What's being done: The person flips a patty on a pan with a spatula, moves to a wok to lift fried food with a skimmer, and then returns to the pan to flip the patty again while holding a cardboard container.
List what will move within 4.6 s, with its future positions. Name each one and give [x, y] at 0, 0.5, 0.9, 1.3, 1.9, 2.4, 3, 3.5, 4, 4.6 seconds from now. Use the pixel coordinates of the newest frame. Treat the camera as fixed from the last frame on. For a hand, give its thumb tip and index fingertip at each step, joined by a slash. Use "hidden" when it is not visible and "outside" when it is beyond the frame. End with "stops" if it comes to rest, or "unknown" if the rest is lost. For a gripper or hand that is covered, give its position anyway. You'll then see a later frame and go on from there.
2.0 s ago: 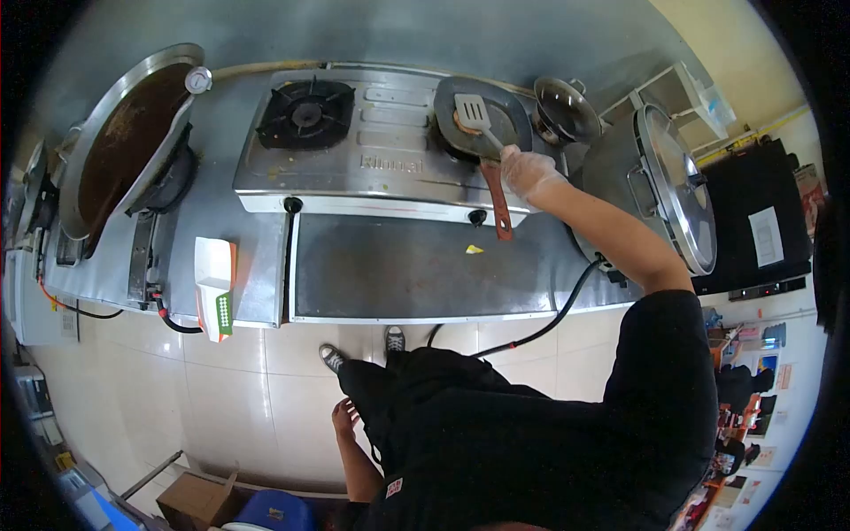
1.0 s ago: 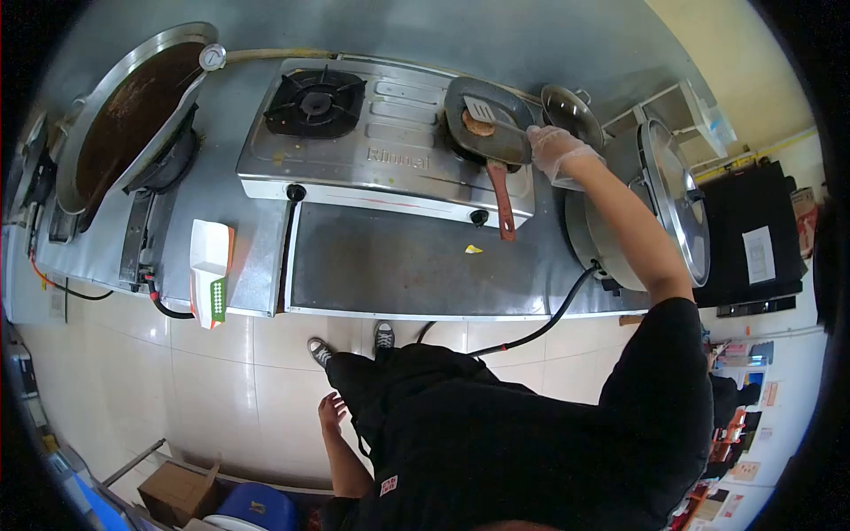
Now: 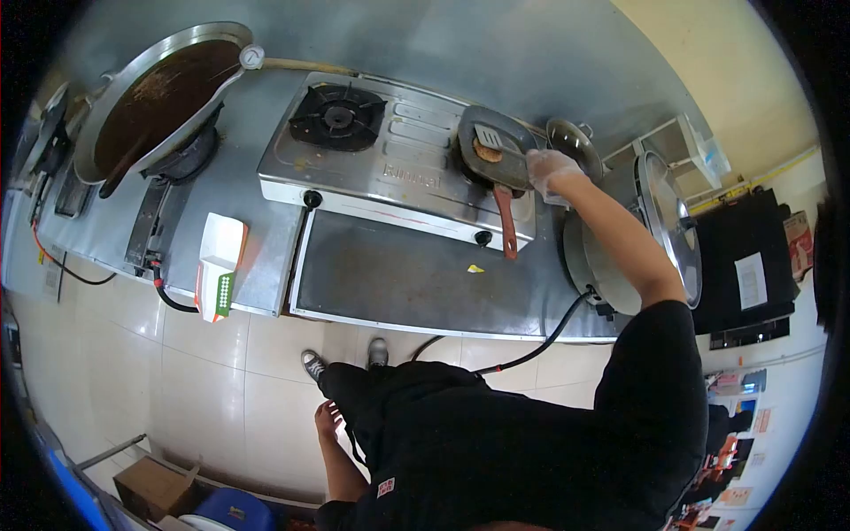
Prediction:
slotted metal spatula: [502, 146] [530, 163] [524, 168] [506, 150] [549, 162] [510, 165] [542, 157] [536, 173] [504, 147] [548, 154]
round brown patty: [487, 151] [489, 150] [484, 138] [483, 126] [498, 158] [493, 158] [492, 143] [492, 143] [480, 121] [508, 131]
left hand: [325, 402]/[332, 398] [324, 402]/[329, 399] [326, 402]/[333, 401] [320, 401]/[326, 398] [321, 399]/[328, 396] [325, 408]/[333, 406] [325, 391]/[329, 389] [505, 223]/[507, 232] [517, 232]/[519, 241] [511, 230]/[515, 240]
right hand: [537, 171]/[536, 163] [585, 167]/[582, 161] [563, 177]/[571, 179] [537, 174]/[545, 176] [572, 188]/[571, 178] [544, 200]/[545, 194] [582, 165]/[581, 162] [577, 182]/[578, 181] [539, 167]/[540, 166] [576, 184]/[570, 166]

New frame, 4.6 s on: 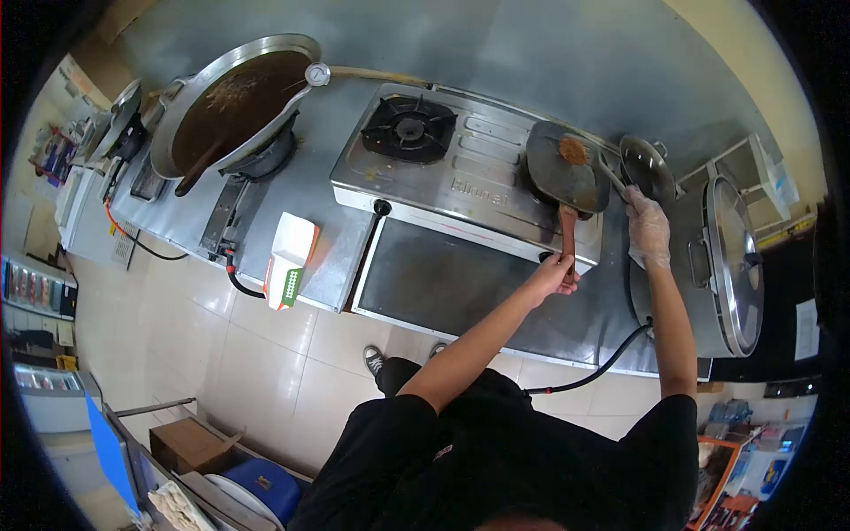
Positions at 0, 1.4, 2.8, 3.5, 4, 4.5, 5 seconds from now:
slotted metal spatula: [612, 177] [591, 202] [578, 192] [573, 177] [570, 187] stops
round brown patty: [572, 151] [578, 190] [568, 176] [560, 171] stops
square grill pan with wooden handle: [567, 167] [571, 175] [567, 172] [558, 172] stops
left hand: [571, 255]/[574, 264] [566, 264]/[568, 272] stops
right hand: [639, 210]/[634, 191] [623, 232]/[622, 226] [602, 232]/[606, 217] [595, 219]/[600, 204] [592, 231]/[595, 216] [596, 218]/[600, 211] [587, 224]/[593, 218]

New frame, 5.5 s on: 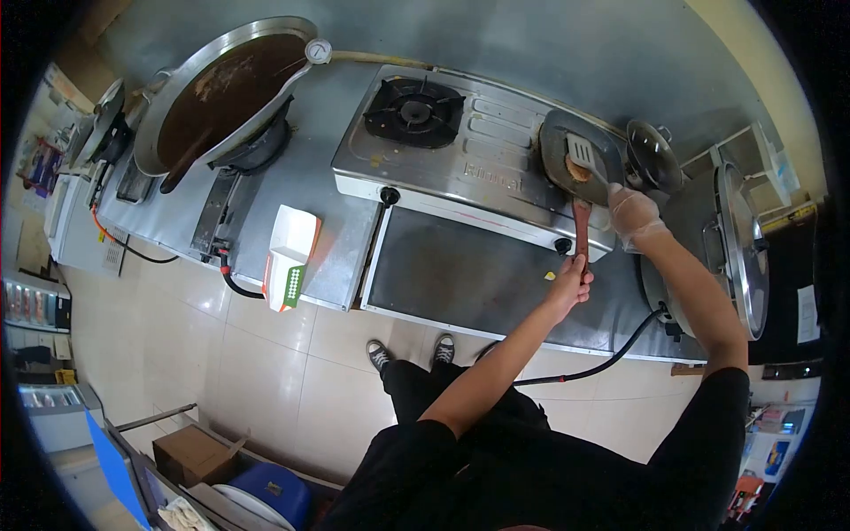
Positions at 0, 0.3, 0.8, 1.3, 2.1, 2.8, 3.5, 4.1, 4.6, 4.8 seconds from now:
slotted metal spatula: [591, 167] [588, 170] [592, 168] [594, 163] [593, 165] [599, 156] [606, 161] [607, 168] [622, 181] [613, 167]
round brown patty: [578, 166] [576, 164] [581, 168] [579, 162] [579, 160] [586, 151] [588, 152] [595, 156] stops
right hand: [619, 201]/[622, 198] [608, 206]/[612, 201] [619, 200]/[620, 195] [621, 188]/[623, 183] [627, 202]/[625, 187] [622, 187]/[619, 190] [642, 188]/[636, 189] [640, 196]/[637, 197] [660, 187]/[648, 199] [638, 179]/[634, 185]

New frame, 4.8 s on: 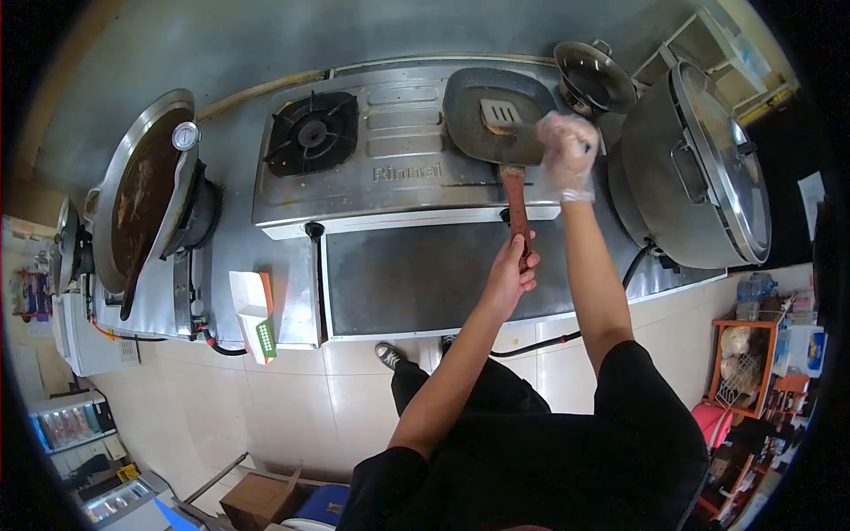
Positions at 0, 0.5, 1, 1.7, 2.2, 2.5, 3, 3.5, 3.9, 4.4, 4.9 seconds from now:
slotted metal spatula: [519, 123] [517, 134] [511, 132] [515, 129] [513, 139] [509, 158] [510, 146] [519, 130] [524, 132] [527, 133] [533, 148]
round brown patty: [499, 121] [499, 122] [503, 132] [498, 117] [496, 126] [486, 144] [488, 134] [500, 119] [506, 120] [510, 119] [519, 135]
square grill pan with wooden handle: [502, 115] [500, 119] [499, 120] [502, 121] [502, 125] [484, 128] [481, 129] [486, 128] [489, 126] [493, 124] [506, 124]
right hand: [556, 128]/[555, 135] [548, 151]/[548, 166] [516, 170]/[537, 185] [515, 164]/[541, 174] [516, 170]/[541, 182] [524, 191]/[541, 200] [523, 172]/[535, 189] [530, 154]/[539, 167] [538, 158]/[545, 167] [531, 163]/[545, 180] [529, 191]/[549, 202]

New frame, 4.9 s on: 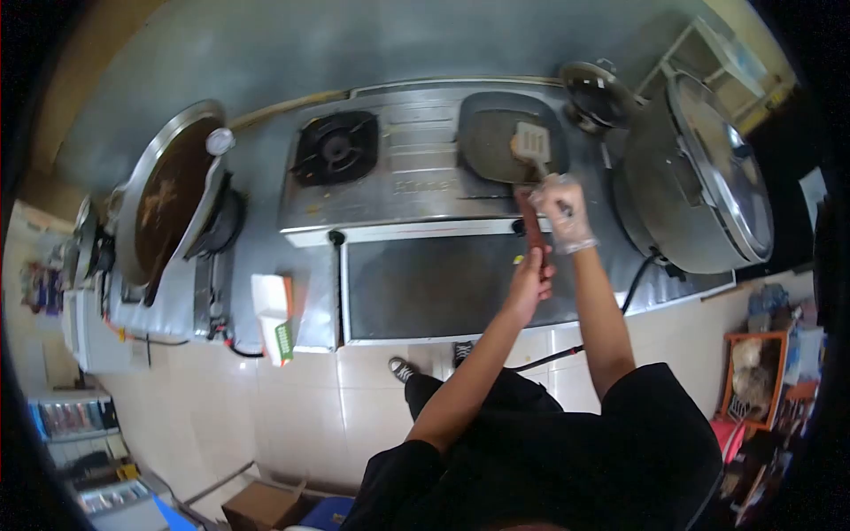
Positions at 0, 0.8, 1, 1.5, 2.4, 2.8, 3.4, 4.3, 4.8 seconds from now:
slotted metal spatula: [538, 159] [520, 168] [518, 146] [519, 145] [525, 156] [527, 155] [524, 155] [519, 146] [519, 146]
round brown patty: [525, 147] [505, 154] [504, 134] [505, 133] [512, 146] [511, 143] [508, 136] [508, 136] hidden
white, green and orange cardboard container: [274, 317] [274, 317] [274, 317] [274, 317] [274, 317] [274, 317] [274, 317] [274, 317] [239, 440]
left hand: [537, 248]/[552, 251] [536, 250]/[548, 253] [535, 252]/[549, 254] [533, 251]/[547, 254] [529, 252]/[544, 255] [525, 252]/[540, 256] [515, 243]/[539, 241] [303, 447]/[309, 437] [218, 479]/[223, 467]
right hand: [535, 198]/[554, 209] [517, 207]/[539, 216] [514, 178]/[535, 189] [515, 183]/[535, 191] [528, 208]/[539, 204] [522, 191]/[541, 203] [521, 254]/[517, 239] [278, 318]/[293, 302] [239, 428]/[238, 420]

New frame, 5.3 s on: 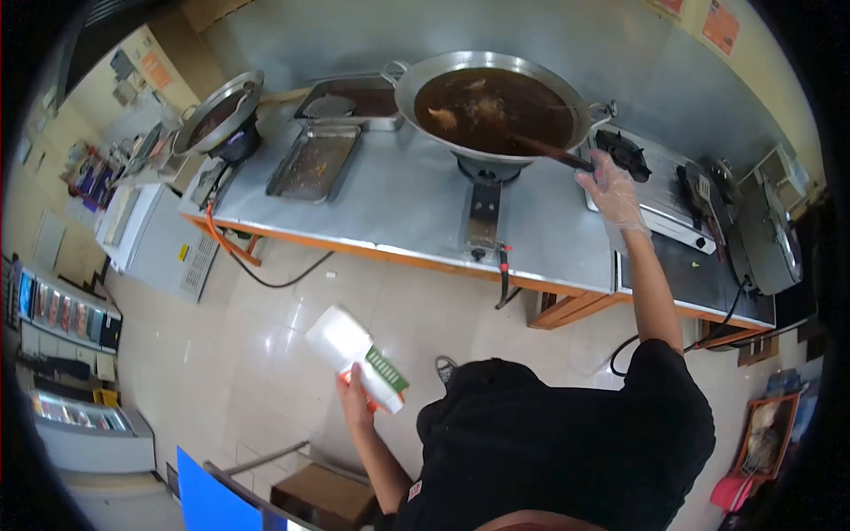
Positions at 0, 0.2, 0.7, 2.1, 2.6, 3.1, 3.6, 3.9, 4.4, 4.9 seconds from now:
white, green and orange cardboard container: [359, 358] [310, 372] [265, 321] [273, 311] stops
wire skimmer with wooden handle: [542, 147] [528, 141] [493, 94] [481, 55] [491, 58] [493, 84] [510, 85] [494, 81] [500, 91] [465, 67]
golden fried food piece: hidden hidden hidden [379, 105] [379, 105] [453, 122] [489, 123] [483, 113] [457, 97] [457, 97]
golden fried food piece: [444, 118] [444, 118] [438, 121] [422, 108] [414, 107] [405, 107] [397, 107] [383, 102] [383, 93] [378, 93]
left hand: [355, 366]/[353, 362] [306, 378]/[309, 375] [254, 323]/[258, 319] [265, 310]/[272, 310] [268, 312]/[277, 311] [262, 320]/[271, 319] [264, 319]/[273, 316] [265, 314]/[275, 312] [265, 323]/[275, 321] [264, 316]/[274, 313]
right hand: [587, 177]/[595, 162] [571, 161]/[581, 150] [544, 8]/[543, 13] [476, 4]/[487, 17] [457, 25]/[467, 34] outside/[526, 9] [589, 14]/[587, 25] [545, 1]/[551, 15] outside/[565, 9] outside/[499, 12]

